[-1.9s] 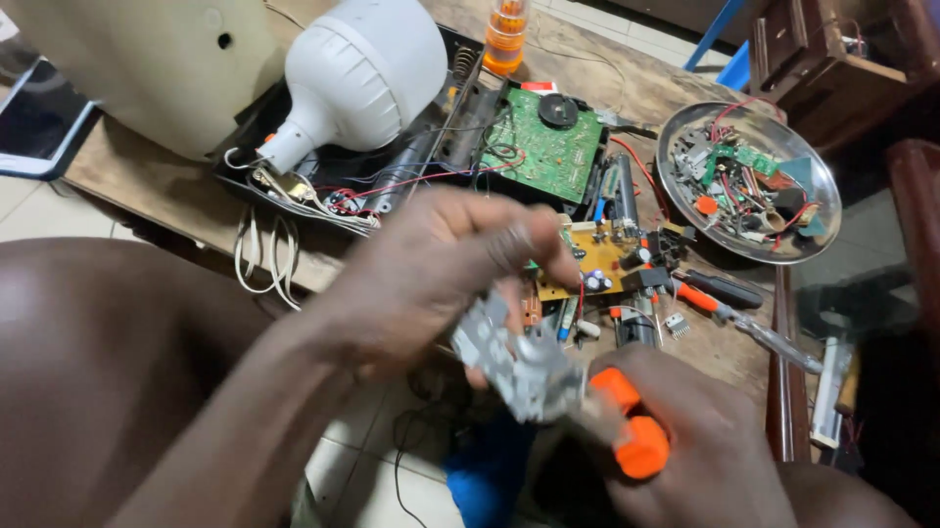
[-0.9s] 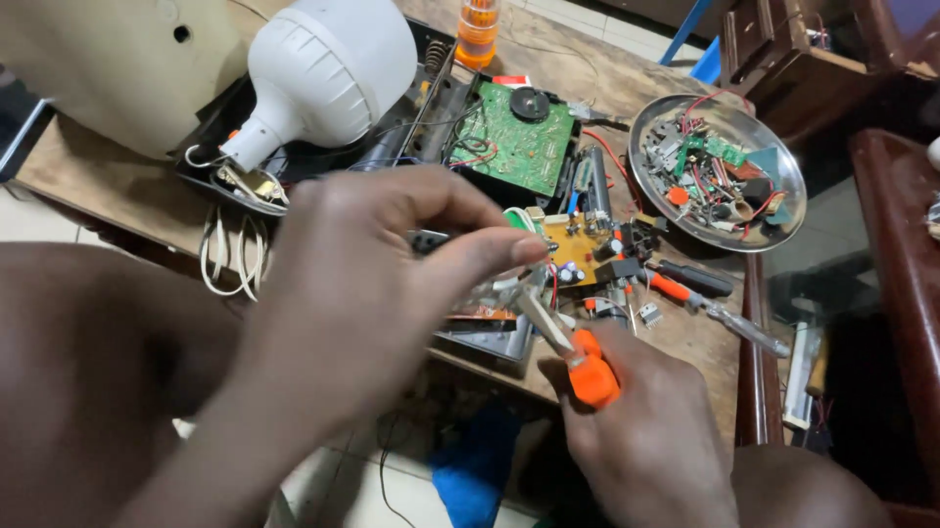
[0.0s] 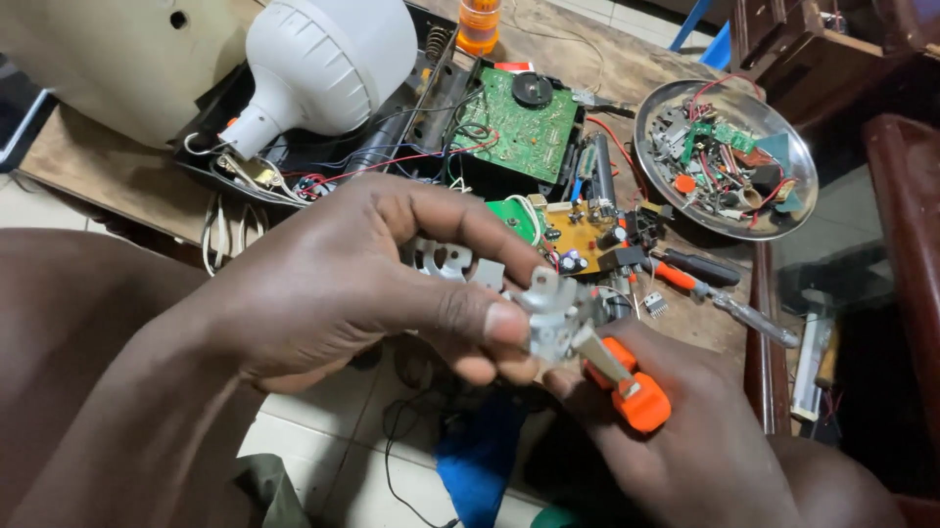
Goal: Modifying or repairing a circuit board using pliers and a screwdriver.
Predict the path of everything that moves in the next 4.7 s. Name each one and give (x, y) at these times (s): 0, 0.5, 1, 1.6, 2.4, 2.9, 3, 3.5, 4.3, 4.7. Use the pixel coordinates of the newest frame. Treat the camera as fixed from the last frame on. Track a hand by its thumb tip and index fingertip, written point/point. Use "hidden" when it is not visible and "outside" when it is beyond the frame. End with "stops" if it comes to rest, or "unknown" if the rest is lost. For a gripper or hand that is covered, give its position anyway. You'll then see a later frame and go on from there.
grey stamped metal plate: (521, 301) (502, 321) (494, 284) (499, 363) (509, 271) (473, 368) (499, 382) (526, 270) (514, 231) (539, 306)
orange-handled pliers: (629, 389) (612, 400) (585, 367) (618, 424) (576, 362) (617, 434) (623, 446) (615, 378) (616, 353) (632, 396)
left hand: (521, 327)/(532, 286) (499, 332)/(523, 316) (520, 195)/(404, 283) (516, 204)/(566, 294) (528, 260)/(581, 235) (516, 278)/(545, 276) (527, 273)/(569, 288) (500, 211)/(515, 183) (584, 242)/(553, 192) (510, 192)/(553, 216)
right hand: (557, 381)/(575, 382) (592, 402)/(595, 393) (568, 373)/(581, 362) (557, 411)/(590, 420) (567, 381)/(572, 365) (606, 451)/(597, 425) (563, 429)/(596, 436) (548, 373)/(580, 379) (572, 344)/(609, 365) (558, 372)/(599, 384)

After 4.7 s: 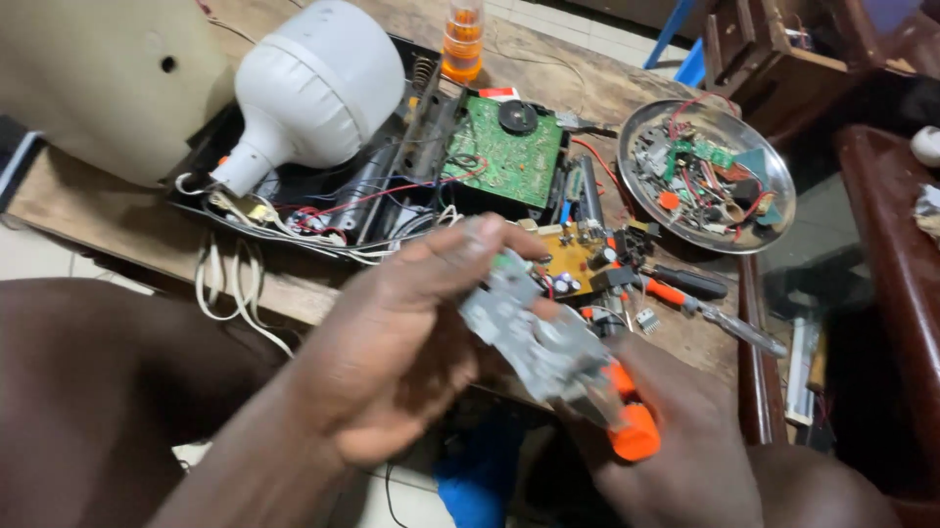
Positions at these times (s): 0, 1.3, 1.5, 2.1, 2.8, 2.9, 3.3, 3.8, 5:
grey stamped metal plate: (532, 334) (537, 319) (542, 283) (474, 208) (473, 222) (475, 224) (485, 233) (490, 237) (497, 243)
orange-handled pliers: (626, 418) (641, 412) (645, 398) (684, 355) (725, 345) (684, 357) (613, 373) (598, 375) (606, 376)
left hand: (499, 229)/(541, 250) (503, 236)/(543, 231) (504, 225)/(535, 218) (488, 225)/(464, 183) (491, 225)/(455, 197) (492, 224)/(453, 212) (498, 228)/(470, 222) (506, 236)/(480, 217) (518, 252)/(492, 229)
right hand: (553, 398)/(593, 406) (597, 403)/(604, 380) (579, 368)/(585, 320) (634, 360)/(663, 316) (680, 357)/(712, 358) (638, 370)/(667, 375) (563, 399)/(573, 391) (550, 395)/(555, 386) (555, 378)/(614, 353)

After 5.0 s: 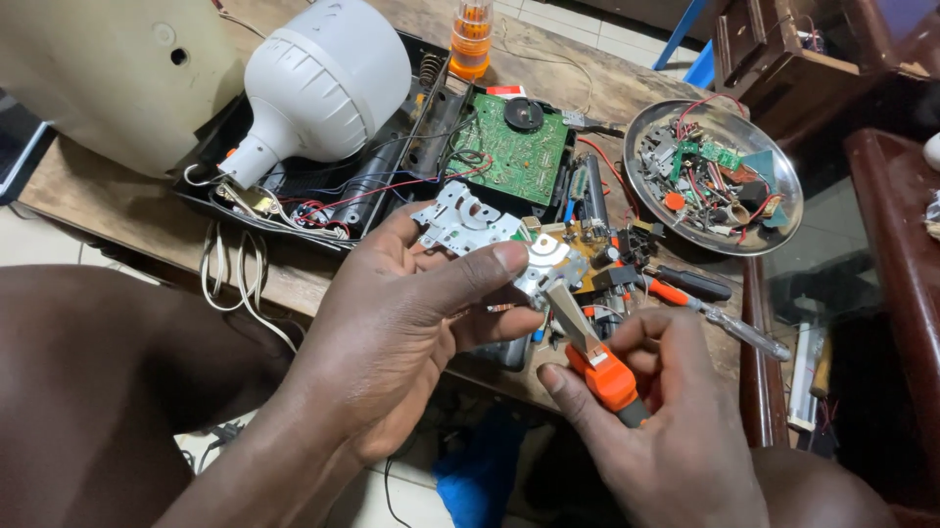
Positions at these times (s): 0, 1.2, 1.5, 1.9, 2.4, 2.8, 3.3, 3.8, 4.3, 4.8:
grey stamped metal plate: (499, 239) (464, 340) (498, 307) (497, 396) (493, 391) (490, 387) (503, 376) (515, 365) (504, 287) (527, 301)
orange-handled pliers: (605, 374) (564, 411) (567, 393) (572, 440) (548, 392) (565, 446) (568, 383) (594, 425) (623, 380) (629, 390)
left hand: (520, 248)/(494, 224) (457, 179)/(402, 278) (513, 219)/(430, 273) (575, 282)/(469, 360) (485, 204)/(422, 281) (551, 259)/(478, 362) (527, 242)/(454, 288) (547, 241)/(452, 332) (533, 319)/(491, 280) (547, 287)/(525, 301)
right hand: (555, 376)/(614, 351) (558, 424)/(533, 377) (561, 406)/(556, 395) (547, 440)/(553, 440) (550, 395)/(555, 399) (559, 462)/(509, 425) (529, 416)/(525, 392) (530, 422)/(550, 418) (590, 382)/(595, 362) (568, 404)/(576, 361)

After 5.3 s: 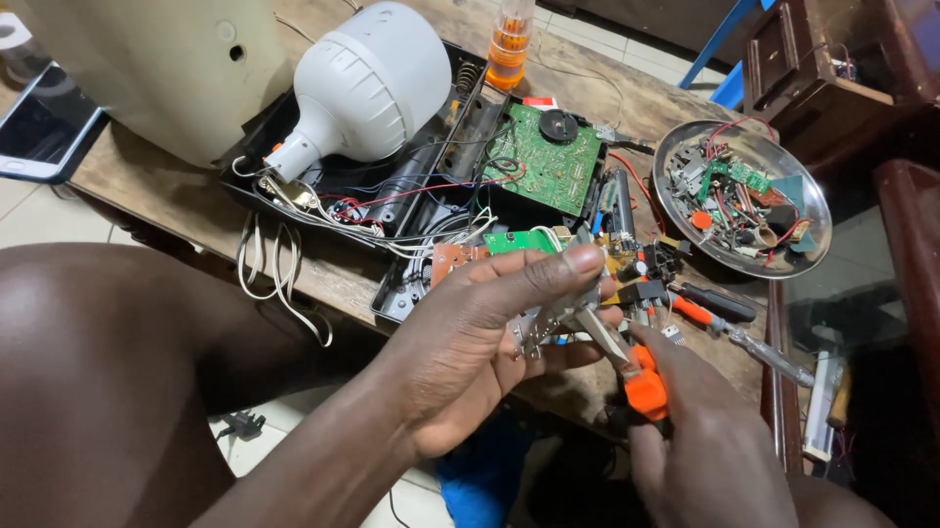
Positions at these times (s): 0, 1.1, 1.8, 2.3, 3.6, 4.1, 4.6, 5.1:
grey stamped metal plate: (555, 305) (556, 277) (587, 308) (608, 334) (593, 296) (583, 283) (584, 289) (588, 299)
orange-handled pliers: (640, 381) (734, 397) stops
left hand: (587, 260)/(604, 262) (595, 266)/(573, 303) (635, 330)/(594, 336) (634, 352)/(608, 338) (573, 289)/(589, 276) (565, 273)/(579, 272) (565, 277)/(581, 271) (575, 283)/(596, 277)
right hand: (647, 421)/(633, 319) (711, 420)/(742, 418) (711, 359)/(701, 349) (667, 365)/(653, 364) (623, 366)/(621, 368) (582, 386)/(574, 369) (603, 365)/(596, 346) (614, 353)/(605, 338)

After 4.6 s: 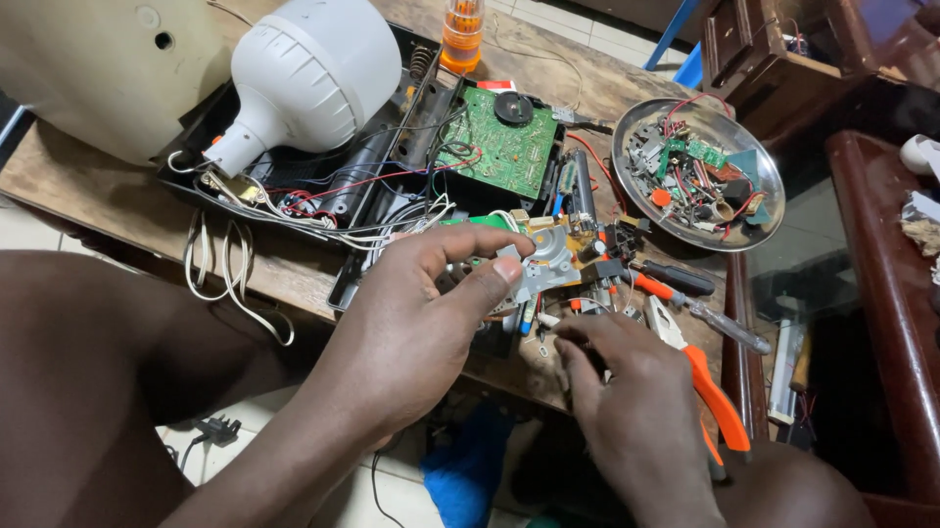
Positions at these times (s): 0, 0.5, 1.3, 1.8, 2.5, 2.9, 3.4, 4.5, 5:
grey stamped metal plate: (536, 271) (541, 281) (566, 290) (520, 262) (510, 262) (542, 283) (559, 303) (539, 308) (518, 297)
small grey metal fragment: hidden hidden hidden (595, 317) (543, 342) (557, 350) stops
left hand: (515, 260)/(534, 253) (526, 265)/(550, 259) (533, 274)/(540, 261) (499, 233)/(526, 237) (497, 248)/(511, 237) (534, 283)/(546, 258) (552, 302)/(564, 284) (552, 301)/(548, 301) (544, 294)/(519, 284)
right hand: (566, 347)/(559, 328) (572, 334)/(564, 320) (569, 330)/(576, 323) (594, 326)/(606, 327) (563, 350)/(557, 332) (592, 317)/(582, 301) (574, 327)/(569, 333) (646, 320)/(632, 315) (677, 325)/(686, 334)

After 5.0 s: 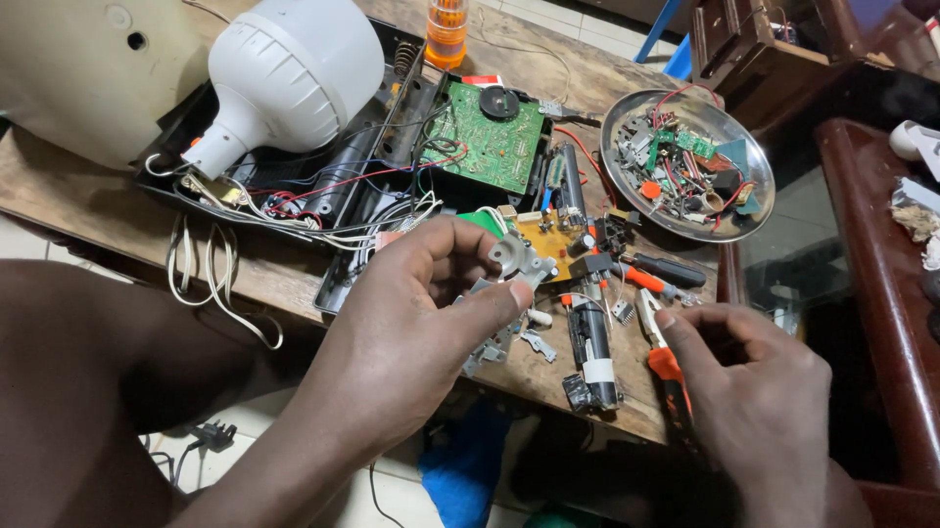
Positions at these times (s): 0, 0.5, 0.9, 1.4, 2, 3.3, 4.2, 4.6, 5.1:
grey stamped metal plate: (502, 293) (508, 303) (503, 303) (485, 291) (485, 314) (499, 304) (509, 290) stops
orange and grey screwdriver: (595, 257) (595, 257) (616, 263) (672, 263) (612, 298) (644, 280) stops
black cylindrical part with white tape: (593, 355) (593, 355) (593, 355) (593, 355) (593, 355) (593, 355) (594, 348) (607, 334) (603, 305)
left hand: (528, 289)/(504, 280) (535, 299)/(520, 264) (526, 290)/(509, 279) (501, 270)/(496, 266) (536, 263)/(519, 258) (522, 277)/(535, 270) (516, 293)/(540, 276) stops
right hand: (667, 317)/(676, 326) (623, 324)/(616, 315) (669, 320)/(658, 302) (753, 307)/(753, 289) (725, 334)/(734, 315) (650, 312)/(655, 295) (575, 365)/(606, 332) (590, 356)/(589, 354) (560, 333)/(573, 325)

